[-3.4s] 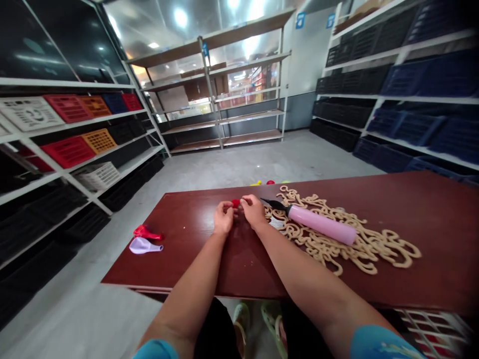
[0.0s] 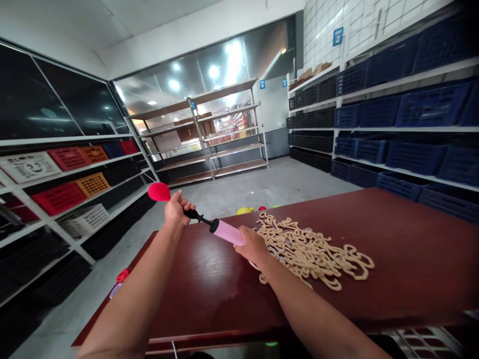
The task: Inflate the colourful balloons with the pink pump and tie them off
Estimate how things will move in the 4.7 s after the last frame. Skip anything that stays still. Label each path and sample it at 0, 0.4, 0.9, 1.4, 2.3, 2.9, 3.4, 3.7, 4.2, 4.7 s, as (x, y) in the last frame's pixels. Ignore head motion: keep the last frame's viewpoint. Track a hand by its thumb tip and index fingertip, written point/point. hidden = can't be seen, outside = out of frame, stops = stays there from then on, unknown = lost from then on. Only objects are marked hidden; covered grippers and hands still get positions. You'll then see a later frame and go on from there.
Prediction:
red balloon: (159, 191) (173, 193) (155, 185) (171, 188) (157, 194) (127, 187) (166, 206) (153, 200) (142, 196) (144, 199)
left hand: (183, 191)/(178, 202) (197, 192)/(191, 203) (183, 186)/(177, 193) (192, 188)/(190, 201) (182, 195)/(180, 203) (162, 191)/(157, 196) (192, 206)/(188, 213) (183, 203)/(178, 208) (174, 197)/(171, 204) (178, 201)/(173, 207)

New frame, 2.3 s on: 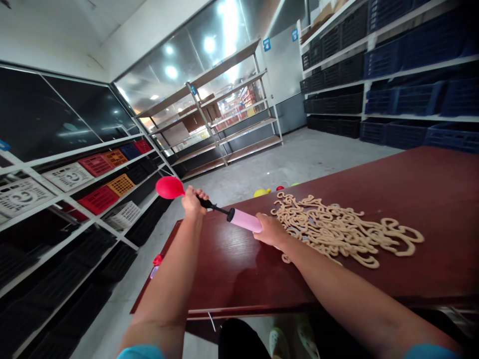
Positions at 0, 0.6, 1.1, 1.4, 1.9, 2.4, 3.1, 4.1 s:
red balloon: (169, 187) (140, 185) (181, 198) (167, 194) (156, 191) (158, 193) (181, 200) (175, 192)
left hand: (193, 185)/(193, 193) (174, 184)/(170, 190) (205, 195)/(203, 202) (196, 193)/(192, 198) (187, 189)/(185, 195) (190, 192)/(187, 198) (209, 197)/(207, 205) (206, 194)/(205, 202)

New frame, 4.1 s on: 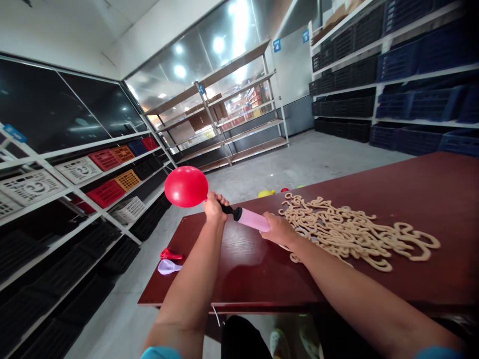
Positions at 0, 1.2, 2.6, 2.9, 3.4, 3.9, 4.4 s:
red balloon: (186, 186) (140, 185) (177, 190) (173, 186) (153, 174) (167, 185) (157, 184)
left hand: (216, 190)/(214, 198) (184, 183)/(181, 190) (210, 189)/(209, 196) (207, 190)/(206, 197) (194, 180)/(192, 188) (204, 189)/(203, 196) (196, 186)/(196, 195)

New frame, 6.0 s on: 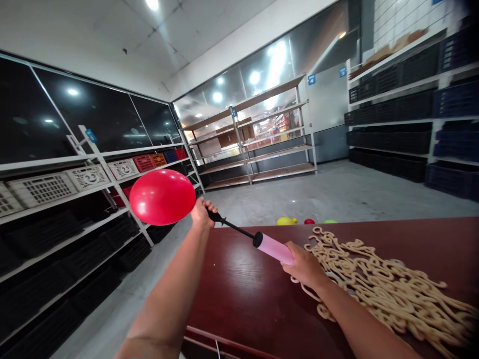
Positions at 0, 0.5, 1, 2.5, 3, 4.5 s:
red balloon: (162, 197) (210, 208) (163, 200) (197, 204) (176, 205) (252, 220)
pink hand pump: (272, 247) (276, 250) (272, 249) (272, 251) (273, 252) (306, 271)
left hand: (206, 198)/(204, 205) (239, 216)/(238, 223) (205, 201)/(203, 208) (228, 213)/(228, 221) (213, 212)/(213, 221) (260, 252)/(252, 252)
right hand: (288, 261)/(285, 252) (289, 265)/(287, 254) (290, 263)/(286, 254) (287, 265)/(286, 255) (289, 266)/(289, 255) (254, 263)/(253, 250)

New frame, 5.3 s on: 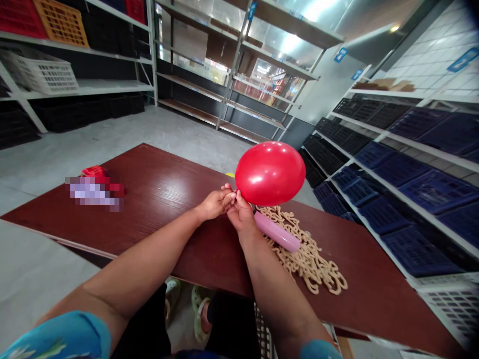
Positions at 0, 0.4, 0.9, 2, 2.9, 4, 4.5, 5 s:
red balloon: (270, 174) (262, 168) (221, 150) (238, 163) (250, 164) (248, 158) (233, 165) (235, 168)
beige string tie: hidden hidden (242, 228) (231, 201) (192, 141) (224, 194) (218, 191) (223, 196)
left hand: (235, 199)/(230, 202) (233, 195)/(228, 196) (215, 178)/(214, 183) (231, 191)/(232, 197) (223, 183)/(221, 190) (222, 187)/(216, 190) (216, 183)/(216, 193) (224, 187)/(225, 196)
right hand: (238, 191)/(233, 194) (230, 195)/(230, 194) (242, 227)/(245, 229) (234, 198)/(230, 198) (195, 161)/(197, 148) unknown

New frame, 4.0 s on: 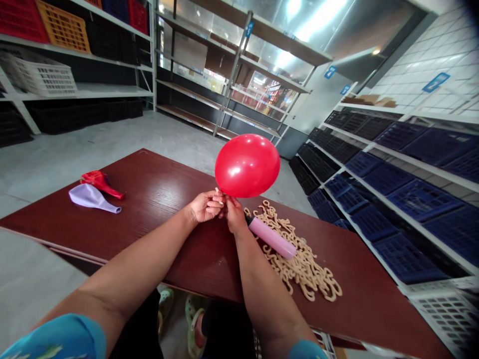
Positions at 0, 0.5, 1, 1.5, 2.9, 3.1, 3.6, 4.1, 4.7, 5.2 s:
red balloon: (247, 166) (232, 172) (234, 175) (229, 173) (232, 170) (229, 170) (220, 177) (220, 175) (203, 164) (219, 162)
beige string tie: (224, 200) (217, 197) (222, 202) (223, 204) (223, 204) (225, 204) (235, 205) (229, 204) (211, 195) (216, 191)
left hand: (221, 194)/(216, 196) (216, 189)/(215, 199) (223, 194)/(223, 202) (222, 195)/(222, 204) (225, 195)/(224, 204) (228, 197)/(226, 206) (233, 209)/(228, 213) (226, 207)/(220, 208) (213, 187)/(215, 194) (215, 187)/(216, 193)

